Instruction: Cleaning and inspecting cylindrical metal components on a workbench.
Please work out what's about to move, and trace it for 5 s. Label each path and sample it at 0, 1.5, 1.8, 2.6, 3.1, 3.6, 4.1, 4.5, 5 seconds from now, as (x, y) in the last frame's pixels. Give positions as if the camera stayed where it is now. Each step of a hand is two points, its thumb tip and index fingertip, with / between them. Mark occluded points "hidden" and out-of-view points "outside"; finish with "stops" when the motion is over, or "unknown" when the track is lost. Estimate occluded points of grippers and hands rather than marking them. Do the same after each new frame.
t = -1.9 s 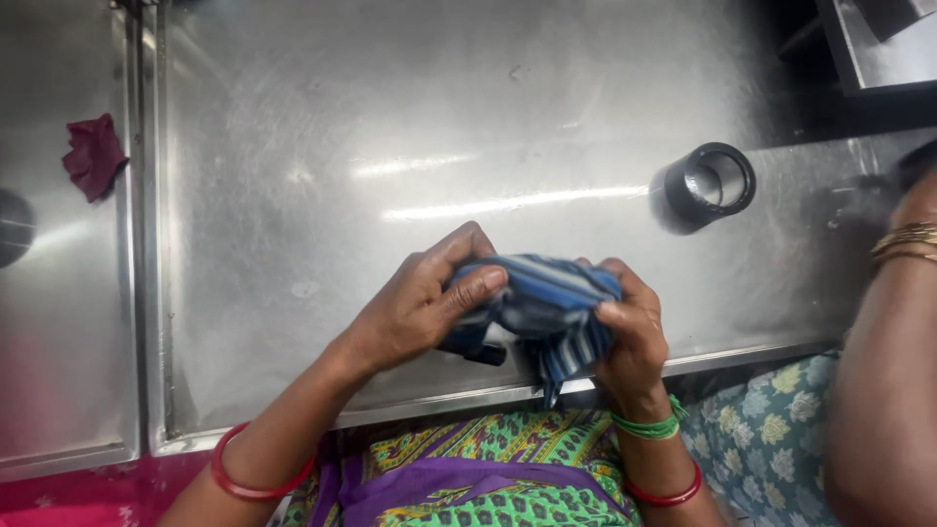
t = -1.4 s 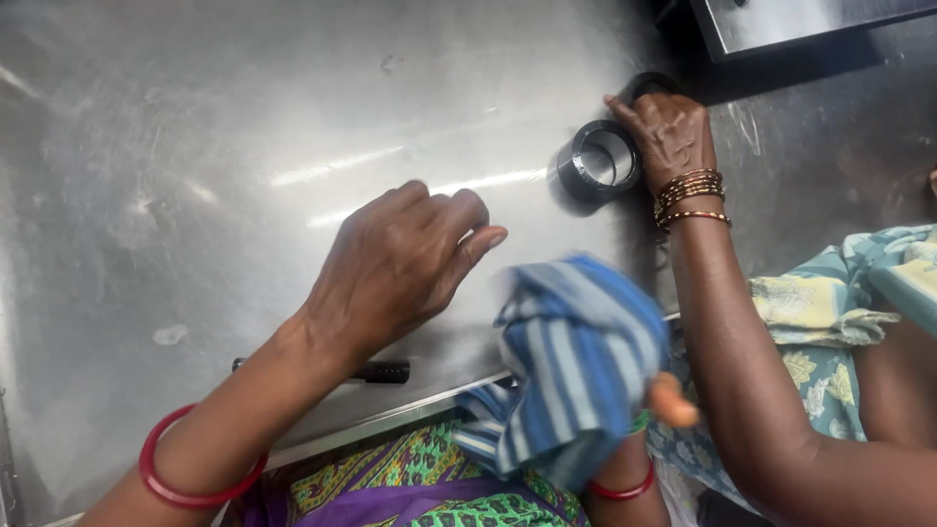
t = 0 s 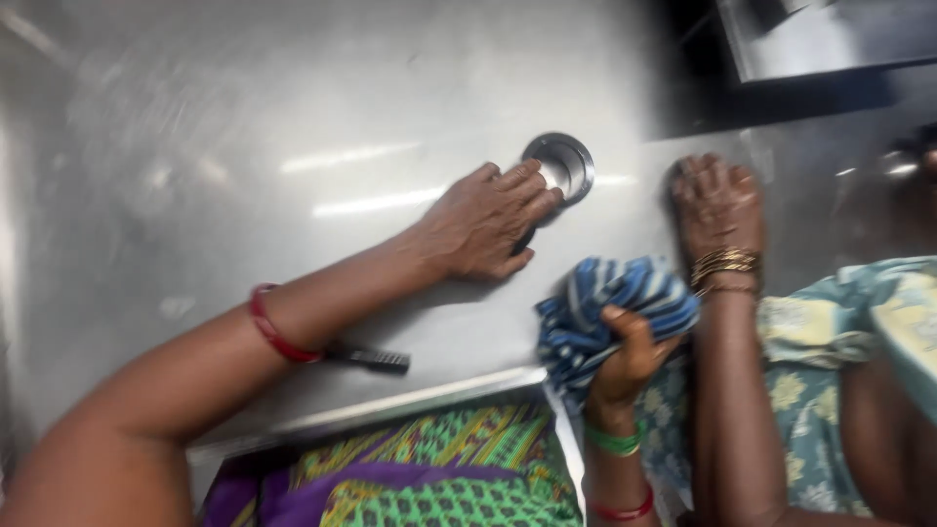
blue striped cloth: (615, 315) (489, 191) (461, 288) (494, 279) (512, 300) (353, 246) (460, 240) (400, 325) (394, 368)
black metal cylindrical sleeve: (520, 234) (377, 304) (377, 304) (377, 304) (358, 288) (355, 277) (351, 264) (327, 265) (392, 303)
black metal cylindrical sleeve: (558, 170) (393, 230) stops
left hand: (529, 253)/(548, 188) (281, 226)/(288, 227) (285, 227)/(289, 228) (268, 211)/(265, 215) (386, 348)/(360, 316) (301, 187)/(351, 210) (264, 220)/(303, 251) (252, 232)/(294, 246) (298, 246)/(363, 236)
right hand: (689, 197)/(679, 172) (473, 182)/(468, 175) (459, 311)/(460, 308) (505, 304)/(509, 295) (558, 293)/(547, 329) (330, 308)/(341, 270) (460, 225)/(458, 244) (396, 302)/(405, 304) (425, 234)/(384, 234)

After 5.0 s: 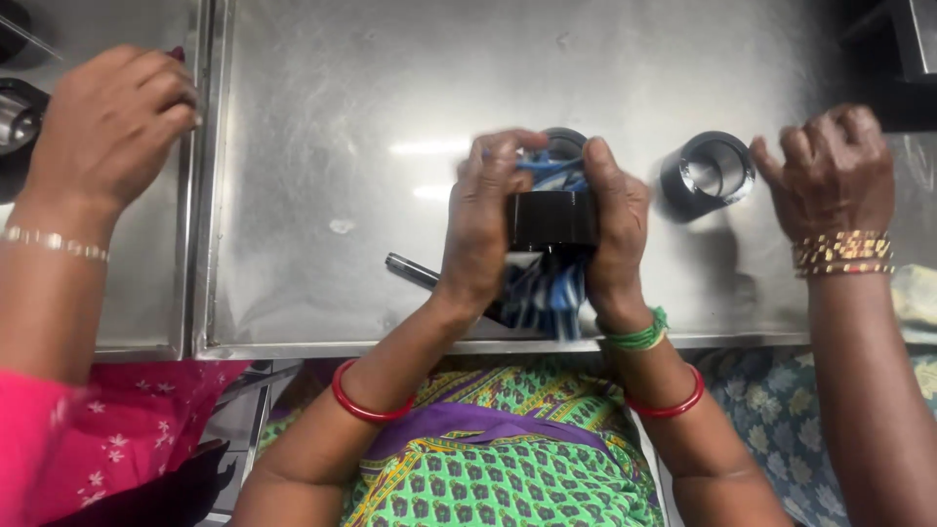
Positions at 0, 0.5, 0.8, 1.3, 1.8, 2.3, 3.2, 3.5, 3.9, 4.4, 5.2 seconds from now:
blue striped cloth: (548, 278) (607, 164) (586, 238) (555, 220) (699, 273) (574, 298) (667, 288) (661, 281) (586, 251) (638, 215) (582, 301)
black metal cylindrical sleeve: (552, 220) (603, 191) (587, 189) (512, 210) (487, 225) (489, 226) (399, 91) stops
black metal cylindrical sleeve: (562, 143) (562, 143) (562, 143) (562, 143) (562, 143) (562, 143) (562, 143) (544, 182) (519, 226) (539, 254) (556, 250)
left hand: (499, 146)/(545, 149) (541, 128)/(588, 112) (527, 103)/(576, 113) (463, 145)/(531, 152) (392, 127)/(532, 154) (484, 221)/(523, 188) (506, 138)/(502, 93) (586, 222)/(564, 205) (488, 168)/(502, 198) (503, 200)/(528, 225) (558, 185)/(573, 202)
right hand: (600, 152)/(552, 157) (675, 146)/(647, 135) (649, 121)/(584, 154) (545, 206)/(556, 186) (662, 234)/(669, 201) (566, 306)/(555, 277) (664, 256)/(670, 230) (665, 252)/(678, 232) (552, 260)/(565, 237) (602, 198)/(616, 196) (633, 175)/(561, 206)

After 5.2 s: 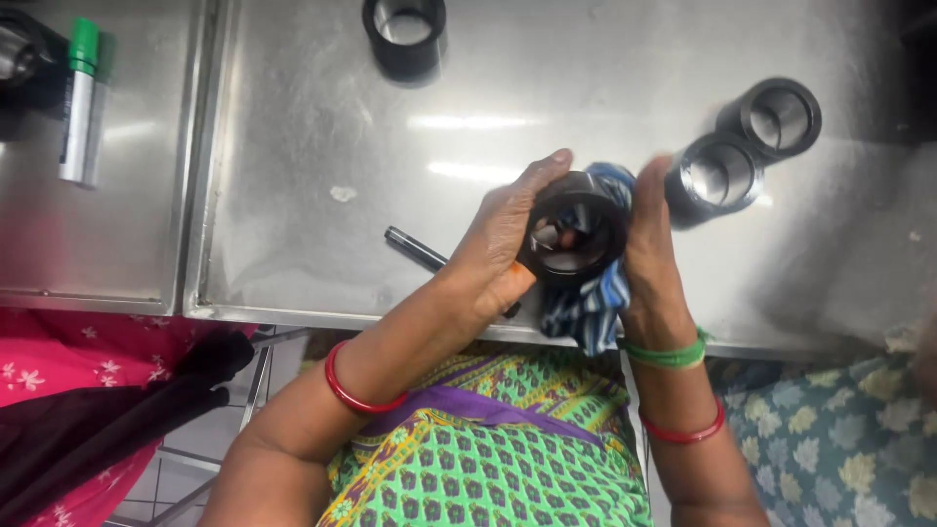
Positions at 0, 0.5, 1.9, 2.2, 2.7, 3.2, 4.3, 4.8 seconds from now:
blue striped cloth: (593, 285) (582, 288) (580, 228) (583, 224) (569, 223) (626, 231) (612, 170) (612, 170)
black marker pen: (432, 259) (432, 259) (432, 259) (432, 259) (432, 259) (432, 259) (598, 219) (670, 154)
black metal cylindrical sleeve: (571, 230) (559, 209) (535, 230) (534, 227) (527, 231) (539, 215) stops
left hand: (580, 160)/(595, 181) (513, 155)/(534, 183) (551, 255)/(545, 174) (536, 291)/(541, 153) (526, 292)/(531, 154) (447, 294)/(458, 206) (586, 315)/(552, 307) (539, 280)/(524, 254)
right hand: (663, 155)/(582, 184) (630, 193)/(576, 184) (539, 199)/(575, 200) (548, 196)/(580, 203) (513, 205)/(572, 205) (602, 191)/(618, 201) (605, 225)/(583, 269) (747, 186)/(699, 207)

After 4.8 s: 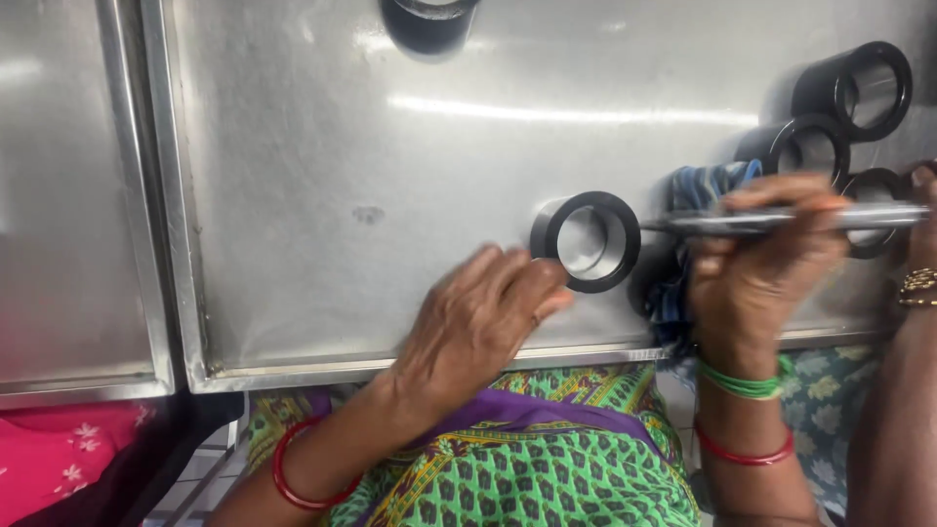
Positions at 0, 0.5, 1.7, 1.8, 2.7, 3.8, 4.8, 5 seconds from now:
blue striped cloth: (695, 220) (695, 220) (695, 220) (695, 220) (695, 220) (695, 220) (648, 245) (656, 270)
black marker pen: (783, 220) (677, 254) (625, 281) (626, 282) (699, 264) (648, 287) (554, 255) (554, 255)
black metal cylindrical sleeve: (587, 242) (549, 257) (541, 261) (543, 260) (535, 243) (523, 174) stops
left hand: (573, 320)/(554, 289) (553, 311)/(545, 283) (551, 319)/(541, 290) (553, 318)/(541, 293) (540, 297)/(529, 277) (551, 306)/(556, 262) (551, 233)/(542, 207) (561, 209)/(538, 199)
right hand: (838, 214)/(761, 223) (626, 232)/(647, 237) (564, 269)/(576, 248) (562, 270)/(575, 246) (657, 248)/(659, 238) (587, 247)/(590, 280) (624, 211)/(633, 186) (660, 208)/(674, 189)

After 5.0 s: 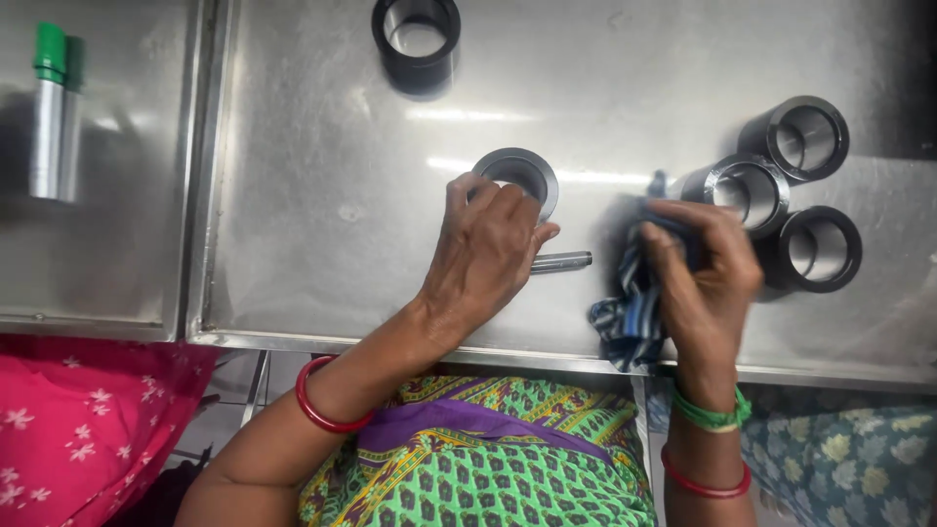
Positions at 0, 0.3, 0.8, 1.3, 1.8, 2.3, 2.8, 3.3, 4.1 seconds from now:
blue striped cloth: (637, 285) (504, 232) (566, 233) (574, 229) (798, 324) (732, 270) (697, 306) (761, 307) (600, 193)
black metal cylindrical sleeve: (514, 187) (528, 211) (562, 266) (572, 262) (366, 134) (328, 39) stops
left hand: (552, 229)/(532, 220) (481, 203)/(517, 212) (568, 290)/(576, 274) (579, 320)/(573, 299) (391, 186)/(384, 159) (683, 237)/(657, 227) (766, 187)/(732, 188) (829, 169)/(818, 167) (911, 326)/outside
right hand: (640, 230)/(652, 213) (498, 260)/(504, 212) (557, 244)/(561, 195) (557, 245)/(561, 214) (872, 286)/(876, 284) (833, 251)/(810, 239) (715, 386)/(676, 287) (768, 362)/(760, 269) (884, 371)/outside

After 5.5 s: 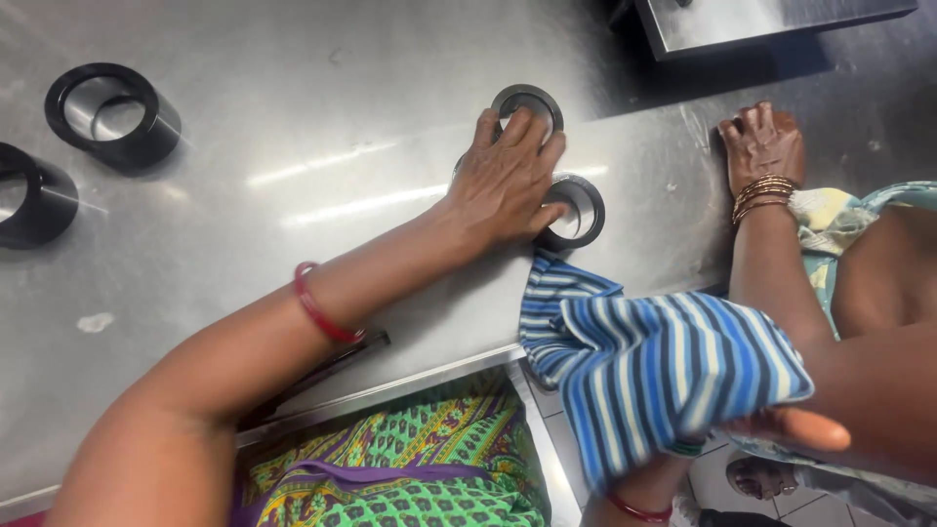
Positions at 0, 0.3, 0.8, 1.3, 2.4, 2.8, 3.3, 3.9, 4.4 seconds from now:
blue striped cloth: (659, 366) (653, 335) (422, 295) (371, 259) (387, 489) (388, 436) (491, 337) (342, 331) (332, 399)
black metal cylindrical sleeve: (490, 183) (441, 229) (369, 298) (369, 298) (329, 252) (319, 247) (325, 247) (336, 315) (356, 326)
black metal cylindrical sleeve: (526, 117) (503, 146) (314, 222) stops
black metal cylindrical sleeve: (568, 212) (531, 225) (457, 254) (348, 298) stops
left hand: (562, 210)/(552, 143) (508, 216)/(505, 179) (292, 234)/(305, 217) (172, 272)/(199, 263) (313, 301)/(302, 280) (340, 309)/(318, 268) (308, 270)/(303, 287) (202, 303)/(246, 312) (241, 296)/(277, 308)
right hand: (756, 129)/(750, 126) (725, 159)/(719, 159) (364, 358)/(367, 314) (336, 329)/(346, 294) (422, 442)/(431, 437) (421, 467)/(408, 431) (465, 322)/(467, 310) (317, 261)/(320, 266) (293, 282)/(310, 325)

